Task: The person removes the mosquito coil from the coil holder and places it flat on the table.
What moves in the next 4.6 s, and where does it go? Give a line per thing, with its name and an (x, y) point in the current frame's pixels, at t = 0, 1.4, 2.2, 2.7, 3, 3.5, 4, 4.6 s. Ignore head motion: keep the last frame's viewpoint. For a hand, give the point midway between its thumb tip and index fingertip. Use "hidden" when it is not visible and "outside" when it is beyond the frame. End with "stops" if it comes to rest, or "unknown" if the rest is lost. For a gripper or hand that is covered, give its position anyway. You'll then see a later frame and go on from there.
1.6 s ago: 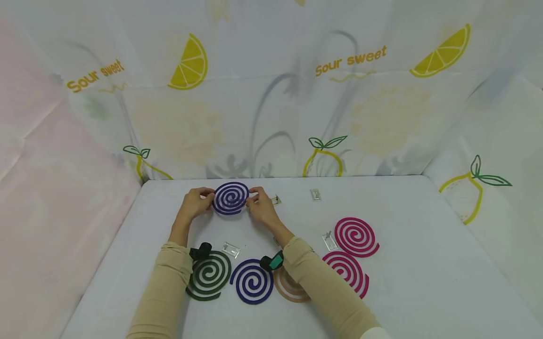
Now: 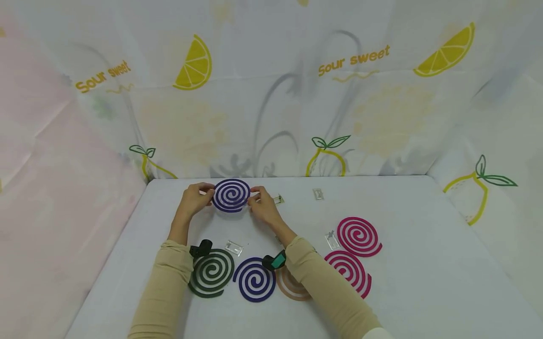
purple spiral mosquito coil: (231, 195) (220, 201) (216, 208) (214, 211) (214, 213) (212, 217) (211, 222) (210, 226)
left hand: (207, 189) (194, 197) (190, 204) (189, 207) (188, 210) (186, 213) (187, 218) (185, 222)
right hand: (245, 195) (234, 199) (230, 206) (228, 208) (227, 211) (227, 214) (226, 218) (224, 222)

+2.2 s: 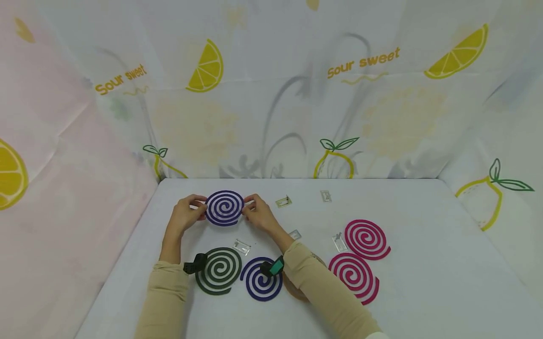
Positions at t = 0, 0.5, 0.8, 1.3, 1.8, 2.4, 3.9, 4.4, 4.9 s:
purple spiral mosquito coil: (225, 207) (223, 210) (223, 212) (221, 216) (220, 221) (219, 225) stops
left hand: (200, 203) (198, 206) (197, 208) (196, 212) (197, 217) (194, 220) (195, 225) stops
right hand: (239, 206) (237, 208) (236, 210) (235, 214) (235, 217) (232, 222) stops

